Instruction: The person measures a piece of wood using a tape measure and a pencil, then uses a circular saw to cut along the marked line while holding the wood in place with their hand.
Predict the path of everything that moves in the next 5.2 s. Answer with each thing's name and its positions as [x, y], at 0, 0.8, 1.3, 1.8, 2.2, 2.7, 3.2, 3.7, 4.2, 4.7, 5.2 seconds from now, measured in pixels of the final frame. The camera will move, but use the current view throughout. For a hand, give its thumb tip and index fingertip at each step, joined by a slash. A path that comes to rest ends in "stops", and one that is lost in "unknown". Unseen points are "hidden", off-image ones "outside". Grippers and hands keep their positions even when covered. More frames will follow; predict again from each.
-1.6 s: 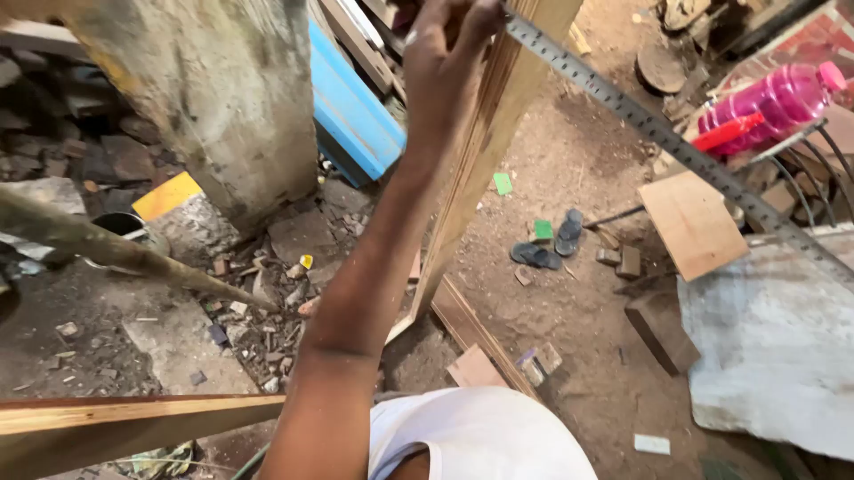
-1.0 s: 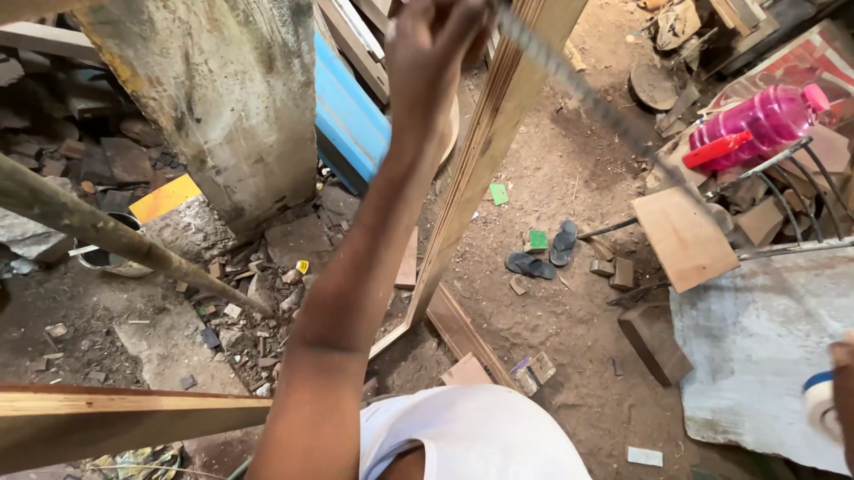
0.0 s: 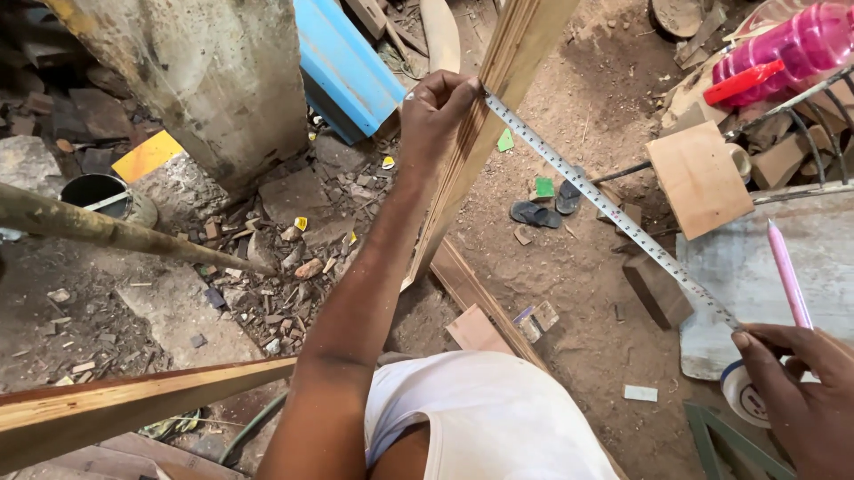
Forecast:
steel tape measure: [634, 231] [629, 235] [571, 227] [555, 211] [552, 217] [552, 218] [524, 236] [500, 240] [503, 244] [501, 245] [489, 269]
pink pencil: [790, 280] [779, 278] [669, 244] [635, 212] [628, 216] [630, 214] [587, 231] [547, 230] [552, 242] [549, 244] [527, 264]
left hand: [475, 87]/[477, 93] [471, 96]/[471, 102] [460, 125]/[464, 115] [456, 126]/[458, 116] [454, 135]/[457, 126] [453, 137]/[454, 132] [438, 167]/[440, 164] [435, 186]/[435, 181] [440, 186]/[439, 183] [441, 186]/[441, 185] [428, 211]/[424, 207]
right hand: [740, 341]/[753, 328] [728, 338]/[739, 330] [644, 295]/[647, 279] [613, 263]/[616, 247] [608, 265]/[614, 250] [609, 262]/[615, 249] [574, 281]/[577, 271] [534, 269]/[537, 264] [538, 279]/[541, 274] [537, 280]/[540, 276] [517, 297]/[520, 288]

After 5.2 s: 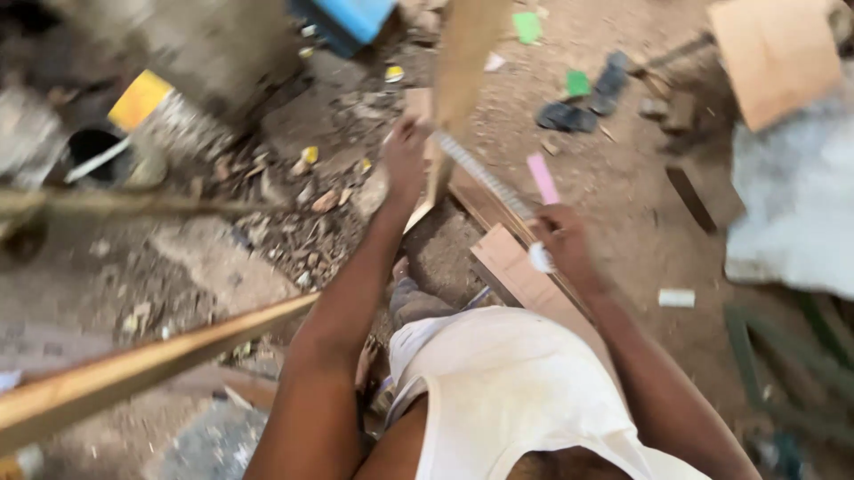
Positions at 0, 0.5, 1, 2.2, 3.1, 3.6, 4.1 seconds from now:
steel tape measure: [499, 188] [626, 387] outside outside outside outside outside
pink pencil: [543, 180] [643, 412] outside outside outside outside outside
left hand: [425, 126]/[421, 121] [501, 302]/[492, 293] [579, 333]/[567, 320] outside outside outside outside
right hand: [531, 218]/[534, 208] [625, 403]/[627, 400] outside outside outside outside outside

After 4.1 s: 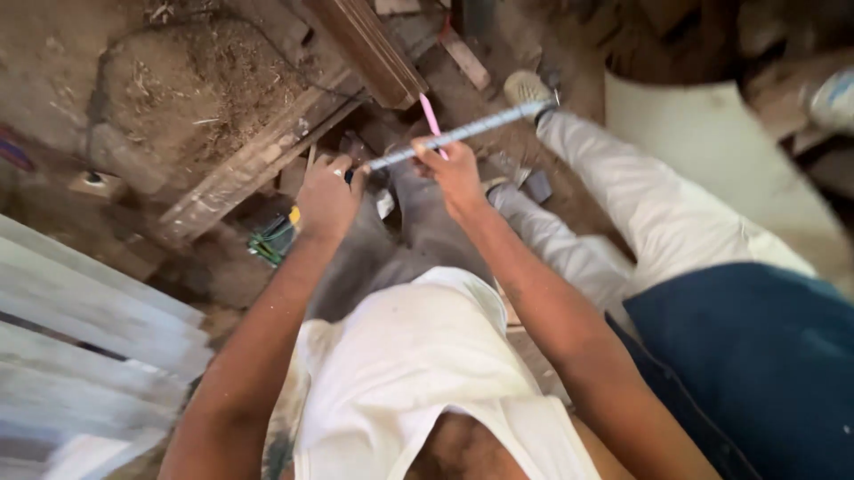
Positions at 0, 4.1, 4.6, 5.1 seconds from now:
steel tape measure: [434, 143] hidden [401, 76] [398, 72]
pink pencil: [432, 123] [401, 77] [421, 93] [409, 81]
right hand: [419, 149]/[415, 146] [391, 80]/[388, 76] [410, 91]/[410, 83] [400, 80]/[393, 74]

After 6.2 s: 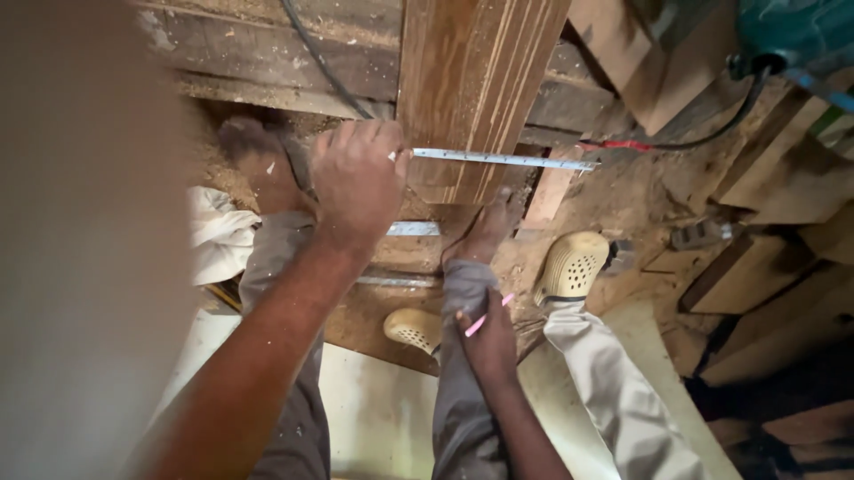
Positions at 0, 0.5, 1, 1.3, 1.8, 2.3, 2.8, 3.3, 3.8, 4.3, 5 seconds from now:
pink pencil: [487, 316] [509, 195] [493, 209] [489, 210] [490, 204] [489, 205] [494, 207] [495, 209] stops
right hand: [462, 309]/[490, 282] [489, 181]/[499, 159] [477, 203]/[482, 170] [483, 197]/[483, 162] [477, 192]/[478, 168] [475, 192]/[476, 169] [475, 201]/[483, 173] stops

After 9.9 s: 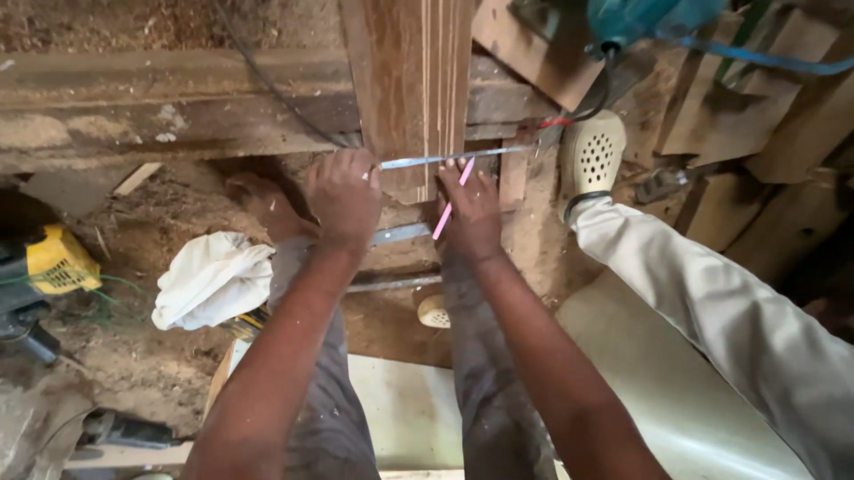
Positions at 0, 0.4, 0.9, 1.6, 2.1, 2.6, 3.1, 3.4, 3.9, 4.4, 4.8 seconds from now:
steel tape measure: [438, 159] [437, 158] [435, 160] [385, 279] [426, 218] [391, 11] hidden hidden hidden hidden hidden
pink pencil: [452, 199] [454, 199] [455, 200] [418, 288] [443, 230] [408, 15] outside [448, 159] [577, 344] outside outside
left hand: [378, 172]/[370, 164] [377, 172]/[368, 162] [377, 172]/[369, 163] [377, 287]/[352, 268] [375, 276]/[384, 240] [407, 244]/[414, 230] [405, 251]/[410, 237] [408, 244]/[411, 236] [318, 386]/[299, 351] outside outside
right hand: [441, 198]/[442, 172] [441, 199]/[442, 172] [440, 200]/[441, 172] [403, 286]/[402, 259] [420, 225]/[424, 206] [367, 35]/outside outside [434, 144]/[427, 147] [547, 340]/[530, 310] outside outside

